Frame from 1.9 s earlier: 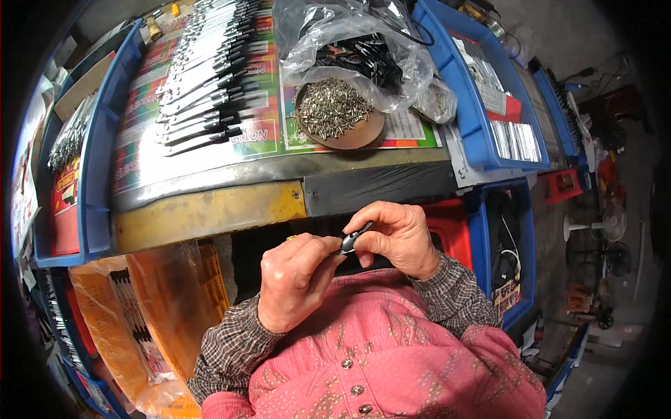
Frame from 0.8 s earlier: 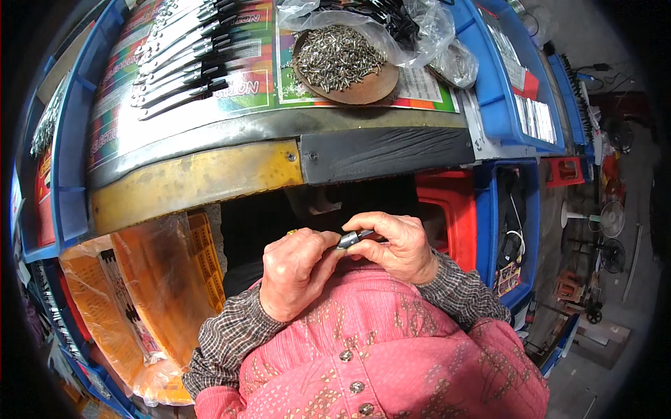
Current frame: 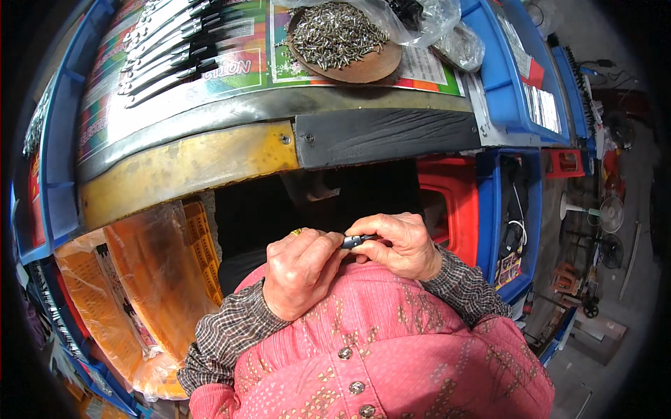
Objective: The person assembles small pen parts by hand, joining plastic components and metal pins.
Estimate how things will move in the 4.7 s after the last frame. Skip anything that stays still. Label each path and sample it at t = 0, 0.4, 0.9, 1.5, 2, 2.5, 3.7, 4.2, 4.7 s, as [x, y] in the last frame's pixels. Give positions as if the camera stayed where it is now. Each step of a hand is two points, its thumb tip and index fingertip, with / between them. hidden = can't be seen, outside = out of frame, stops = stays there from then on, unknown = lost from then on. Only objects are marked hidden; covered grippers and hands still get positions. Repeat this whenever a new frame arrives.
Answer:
metal pen assembly with black plastic tip: [350, 242] [349, 241] [350, 242] [344, 212] [305, 187] [304, 187] [331, 208] [328, 207] [332, 195]
left hand: [340, 250]/[340, 241] [338, 249]/[337, 240] [340, 249]/[338, 238] [328, 223]/[330, 208] [292, 198]/[287, 186] [292, 199]/[287, 187] [323, 219]/[316, 206] [320, 219]/[318, 204] [314, 210]/[317, 193]
right hand: [352, 245]/[349, 233] [352, 245]/[346, 234] [354, 245]/[351, 231] [358, 212]/[362, 183] [358, 98]/[368, 56] [356, 103]/[366, 63] [338, 202]/[343, 191] [337, 201]/[342, 187] [347, 192]/[351, 174]

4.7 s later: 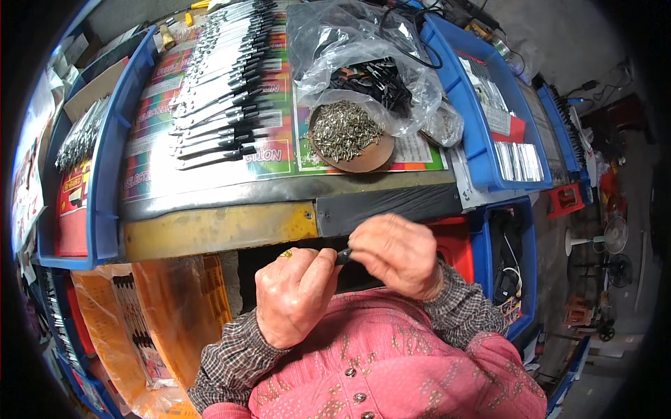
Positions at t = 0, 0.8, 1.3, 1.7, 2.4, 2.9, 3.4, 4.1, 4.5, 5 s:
metal pen assembly with black plastic tip: [342, 257] [324, 247] [330, 250] [333, 261] [330, 262] [324, 254] [266, 200] [219, 119] [222, 106] hidden
left hand: [328, 268]/[331, 255] [315, 260]/[312, 245] [318, 261]/[315, 249] [324, 269]/[322, 260] [326, 274]/[324, 261] [317, 265]/[318, 250] [256, 210]/[254, 195] [215, 127]/[219, 114] [228, 119]/[235, 104] [156, 90]/[155, 80]
right hand: [353, 254]/[355, 241] [365, 181]/[364, 158] [371, 180]/[376, 175] [344, 257]/[348, 246] [345, 271]/[340, 259] [346, 271]/[332, 251] [359, 217]/[359, 203] [354, 215]/[353, 201] [354, 214]/[353, 200] [362, 215]/[360, 201]

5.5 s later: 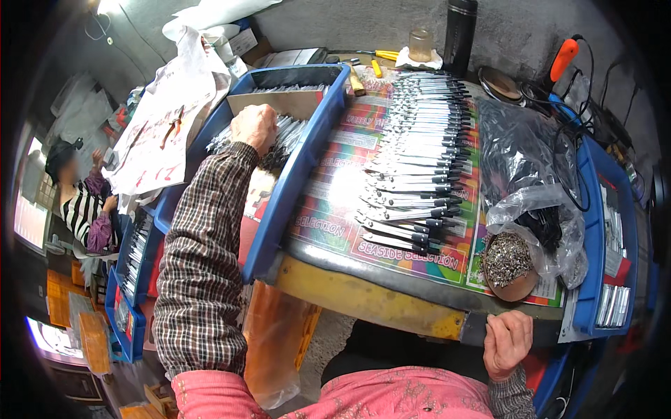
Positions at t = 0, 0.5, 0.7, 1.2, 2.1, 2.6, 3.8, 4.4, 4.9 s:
flat silver metal strip: hidden hidden hidden hidden [387, 216] [436, 268] [471, 360] stops
silver metal channel piece: hidden hidden hidden hidden hidden [607, 285] [477, 362] stops
left hand: [270, 125]/[270, 125] [275, 120]/[273, 118] [263, 117]/[269, 113] [255, 108]/[254, 104] [370, 224]/[374, 223] [424, 283]/[431, 281] [469, 361]/[476, 354] stops
right hand: [487, 325]/[492, 316] [487, 327]/[491, 318] [488, 333]/[493, 323] [597, 311]/[600, 306] [601, 284]/[603, 276] [601, 293]/[603, 294] [461, 368]/[483, 337] [459, 366]/[479, 336] [457, 366]/[478, 332]

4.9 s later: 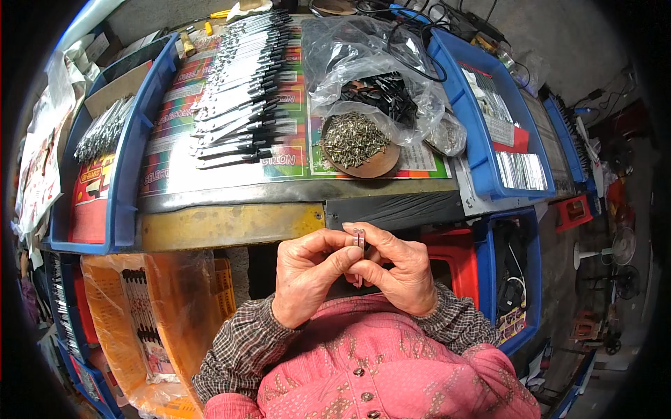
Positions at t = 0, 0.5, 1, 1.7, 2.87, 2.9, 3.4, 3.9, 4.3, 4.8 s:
flat silver metal strip: [355, 251] [355, 258] [366, 244] [335, 232] [334, 238] [335, 239] [348, 254] [350, 260] [352, 266] [352, 277]
silver metal channel piece: [362, 251] [358, 258] [369, 245] [337, 235] [336, 240] [337, 241] [350, 257] [352, 262] [354, 268] hidden
black plastic pen tip: hidden hidden hidden hidden [420, 143] [419, 152] [382, 233] [372, 246] [365, 256] [362, 273]
left hand: [353, 252]/[360, 243] [352, 250]/[358, 246] [362, 251]/[361, 238] [336, 237]/[337, 227] [334, 243]/[334, 231] [336, 244]/[335, 232] [343, 260]/[347, 247] [349, 265]/[352, 253] [346, 271]/[350, 260] [348, 281]/[354, 270]
right hand: [349, 267]/[349, 220] [360, 256]/[354, 221] [373, 246]/[370, 231] [411, 123]/[415, 110] [418, 147]/[419, 130] [417, 158]/[416, 140] [386, 238]/[378, 221] [379, 248]/[372, 231] [373, 252]/[364, 242] [368, 272]/[359, 262]

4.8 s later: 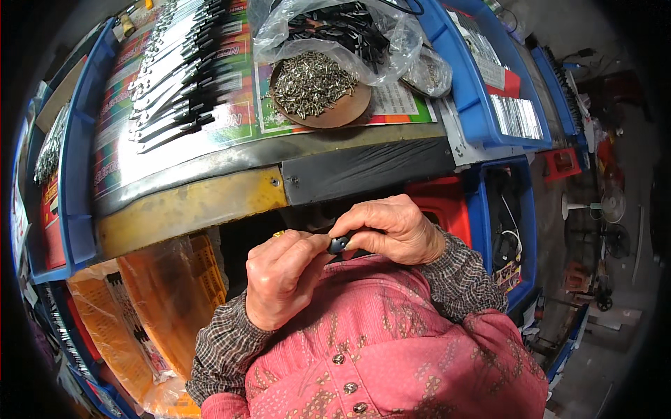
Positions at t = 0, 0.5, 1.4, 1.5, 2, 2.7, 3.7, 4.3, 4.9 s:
black plastic pen tip: [339, 244] [342, 247] [342, 253] [341, 255] [340, 243] [307, 212] [313, 218] [319, 234] [318, 232]
left hand: [324, 254]/[329, 242] [325, 259]/[328, 247] [328, 262]/[326, 250] [326, 263]/[326, 250] [325, 252]/[325, 240] [291, 222]/[286, 213] [298, 233]/[292, 221] [308, 243]/[308, 230] [313, 242]/[307, 226]
right hand: [346, 243]/[334, 232] [341, 254]/[338, 236] [341, 258]/[339, 242] [342, 260]/[339, 244] [340, 249]/[336, 232] [357, 129]/[363, 96] [359, 134]/[361, 124] [328, 229]/[329, 219] [334, 236]/[327, 215]

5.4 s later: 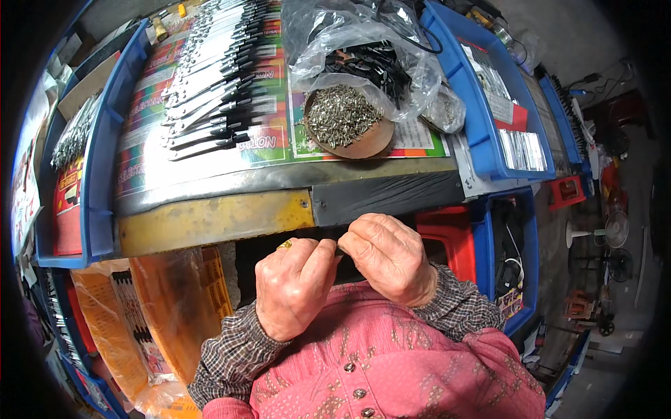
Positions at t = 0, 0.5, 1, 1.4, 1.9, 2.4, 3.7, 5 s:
black plastic pen tip: [339, 250] [337, 249] [340, 236] [323, 232] [323, 233] hidden [334, 247] [332, 241]
left hand: [329, 257]/[331, 242] [329, 256]/[330, 242] [324, 249]/[324, 234] [305, 246]/[304, 232] [307, 245]/[306, 234] unknown
right hand: [351, 257]/[347, 234] [356, 260]/[342, 236] [369, 196]/[370, 177] [357, 169]/[354, 144] [354, 166]/[351, 148] [355, 162]/[354, 152] [343, 252]/[344, 244] [351, 261]/[338, 241]

